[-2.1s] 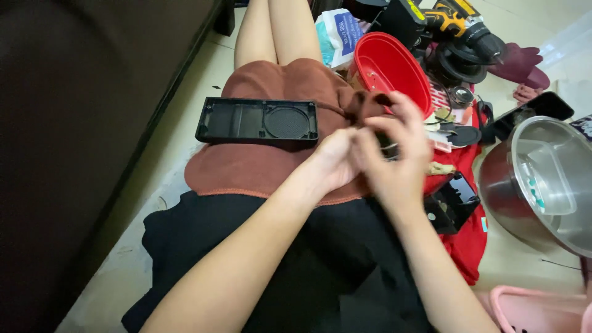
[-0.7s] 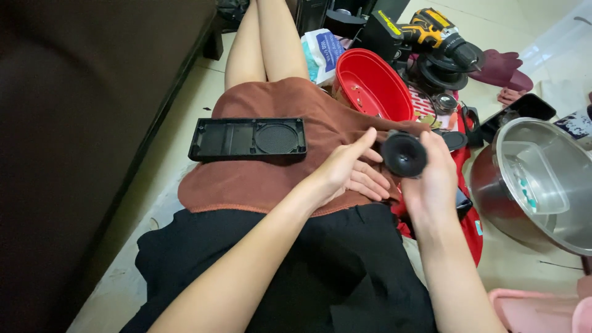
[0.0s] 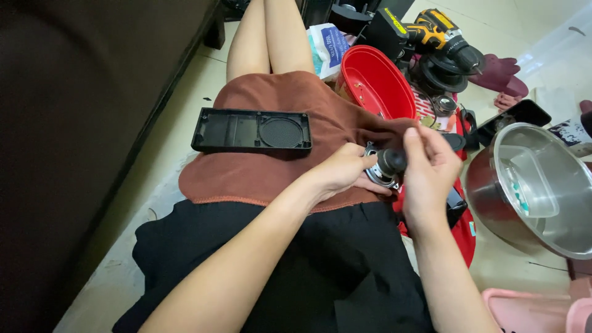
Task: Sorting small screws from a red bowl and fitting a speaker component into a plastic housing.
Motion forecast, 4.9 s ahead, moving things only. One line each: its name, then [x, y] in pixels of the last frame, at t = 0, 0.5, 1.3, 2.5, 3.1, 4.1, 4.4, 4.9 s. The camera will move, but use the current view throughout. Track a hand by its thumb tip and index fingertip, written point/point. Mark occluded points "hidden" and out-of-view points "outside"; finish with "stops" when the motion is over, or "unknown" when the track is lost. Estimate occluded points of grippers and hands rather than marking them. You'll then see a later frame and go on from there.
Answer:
small round speaker driver: [385, 165] [378, 168] [366, 167] [390, 159] hidden [336, 153] [340, 154] [345, 157]
brown cloth: [282, 148] [283, 151] [278, 149] [317, 136] [290, 150] [284, 150] [286, 150] [289, 154]
left hand: [377, 155]/[384, 162] [374, 156]/[375, 144] [369, 152]/[361, 152] [377, 158]/[389, 157] [324, 106]/[347, 115] [332, 110]/[357, 123] [337, 114]/[356, 122] [352, 117]/[370, 125]
right hand: [410, 130]/[409, 121] [380, 128]/[385, 128] [374, 128]/[373, 147] [444, 139]/[437, 128] [344, 151]/[341, 148] [355, 137]/[351, 136] [358, 138]/[355, 136] [364, 139]/[363, 147]

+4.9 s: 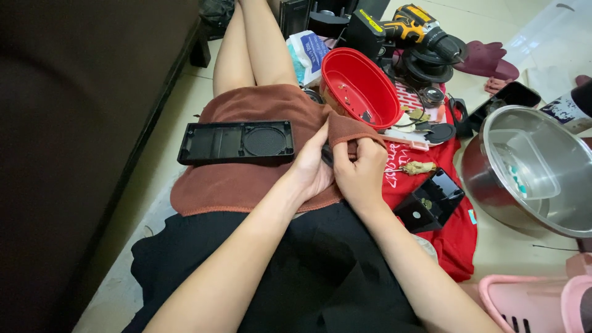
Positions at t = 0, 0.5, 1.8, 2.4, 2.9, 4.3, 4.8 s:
small round speaker driver: [327, 154] [328, 154] hidden hidden hidden [318, 162] [325, 158]
left hand: [329, 114]/[350, 121] [328, 114]/[349, 120] [315, 120]/[332, 124] [320, 122]/[338, 126] [318, 119]/[337, 126] [316, 120]/[341, 131] [324, 114]/[347, 130]
right hand: [340, 136]/[340, 143] [342, 136]/[341, 154] [309, 141]/[318, 142] [311, 152]/[324, 151] [309, 157]/[322, 151] [332, 153]/[327, 145] [334, 146]/[333, 147]

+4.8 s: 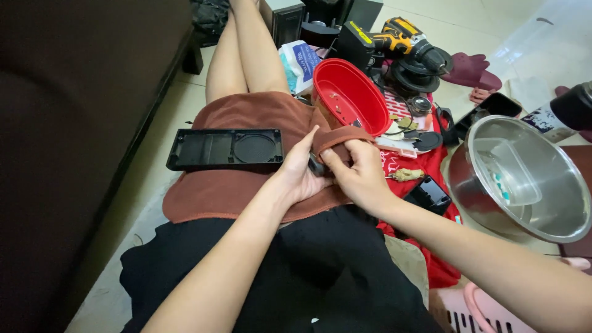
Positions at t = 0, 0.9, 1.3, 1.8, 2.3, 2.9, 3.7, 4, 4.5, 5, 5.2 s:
small round speaker driver: [316, 165] [326, 159] [322, 155] [331, 152] [321, 144] [301, 147] [280, 157] [281, 160] [282, 156] [275, 138] [275, 134]
black rectangular plastic housing: [226, 149] [226, 149] [226, 149] [226, 149] [222, 150] [267, 163] [265, 162] [264, 162] [262, 156] [275, 169] [278, 164]
brown cloth: [257, 165] [246, 159] stops
left hand: [315, 122]/[338, 137] [316, 121]/[337, 140] [309, 119]/[337, 131] [329, 127]/[338, 129] [262, 183]/[224, 128] [294, 198]/[268, 142] [280, 195]/[252, 142] [278, 195]/[252, 141] [274, 191]/[248, 135] [280, 196]/[244, 159] [283, 160]/[255, 151]
right hand: [324, 152]/[323, 154] [317, 138]/[311, 128] [306, 164]/[308, 141] [314, 157]/[333, 138] [318, 155]/[327, 128] [301, 157]/[305, 130] [283, 166]/[288, 141] [279, 171]/[279, 143] [267, 157]/[292, 121] [279, 132]/[295, 122] [289, 131]/[289, 120]

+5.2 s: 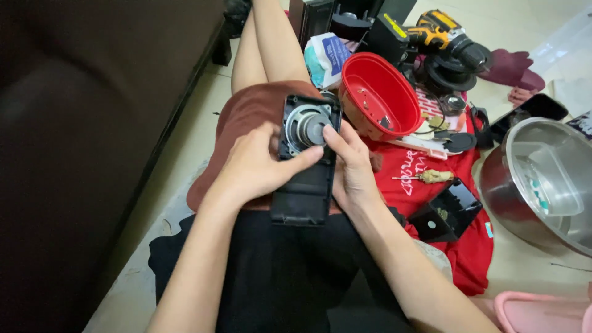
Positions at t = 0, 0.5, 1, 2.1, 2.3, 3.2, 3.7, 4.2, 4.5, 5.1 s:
small round speaker driver: [308, 130] [284, 151] [274, 155] [272, 153] [272, 154] [273, 153] [277, 151] [275, 152] [276, 152] [281, 153]
black rectangular plastic housing: [306, 161] [291, 180] [284, 182] [282, 184] [282, 184] [282, 183] [285, 181] [282, 182] [282, 182] [288, 184]
left hand: [319, 157]/[285, 146] [264, 120]/[286, 133] [233, 118]/[273, 120] [232, 121]/[280, 117] [234, 120]/[281, 117] [236, 118]/[283, 116] [239, 117]/[284, 115] [240, 118]/[285, 117] [239, 117]/[285, 116] [267, 116]/[283, 120]
right hand: [324, 126]/[323, 114] [284, 150]/[296, 123] [266, 167]/[284, 139] [267, 167]/[287, 143] [268, 167]/[289, 146] [269, 165]/[289, 142] [273, 164]/[290, 141] [270, 166]/[291, 143] [270, 166]/[293, 144] [281, 152]/[314, 118]

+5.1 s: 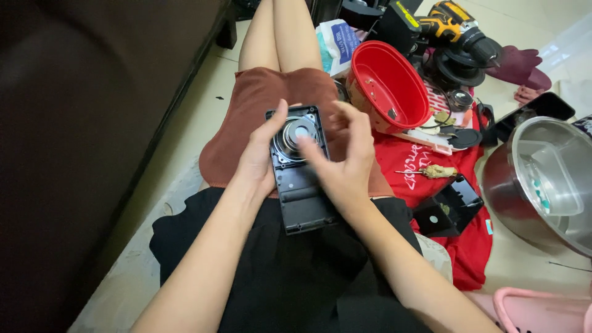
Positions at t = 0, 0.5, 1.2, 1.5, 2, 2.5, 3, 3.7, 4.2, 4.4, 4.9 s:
small round speaker driver: [295, 139] [304, 144] [306, 144] [299, 152] stops
black rectangular plastic housing: [302, 170] [313, 175] [314, 175] [313, 182] stops
red oval bowl: [388, 86] [388, 86] [389, 86] [355, 43] [380, 41] [387, 81] [355, 101] [357, 93] [484, 167] [475, 168] [468, 169]
small flat tan piece: hidden hidden hidden hidden hidden hidden [338, 134] [338, 134] [409, 184] [423, 181] [432, 167]
left hand: [283, 101]/[297, 107] [322, 130]/[302, 128] [317, 126]/[285, 120] [276, 116]/[250, 107] [272, 115]/[247, 103] [319, 140]/[268, 88] [353, 150]/[287, 43] [343, 148]/[298, 132] [438, 207]/[400, 174] [435, 209]/[395, 174] [430, 209]/[392, 175]
right hand: [296, 137]/[330, 104] [372, 111]/[369, 112] [404, 112]/[404, 123] [396, 78]/[399, 89] [434, 72]/[436, 83] [452, 107]/[451, 120] [424, 111]/[430, 124] [433, 91]/[459, 62] [416, 196]/[404, 191] [426, 186]/[422, 186] [431, 206]/[424, 200]

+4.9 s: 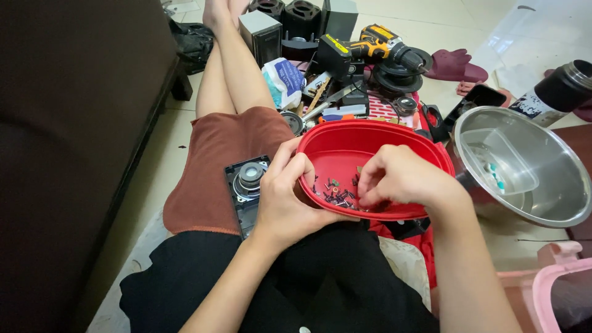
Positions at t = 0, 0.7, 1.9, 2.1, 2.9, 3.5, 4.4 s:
red oval bowl: [375, 169] [364, 168] [360, 167] [357, 167] [355, 168] stops
left hand: [352, 211]/[307, 188] [346, 210]/[301, 187] [344, 210]/[297, 187] [340, 210]/[294, 186] [337, 209]/[291, 187] stops
right hand: [369, 206]/[364, 201] [357, 201]/[351, 202] [362, 199]/[359, 195] [359, 197]/[367, 198] [355, 204]/[344, 204] [365, 192]/[360, 190] [362, 208]/[360, 209]

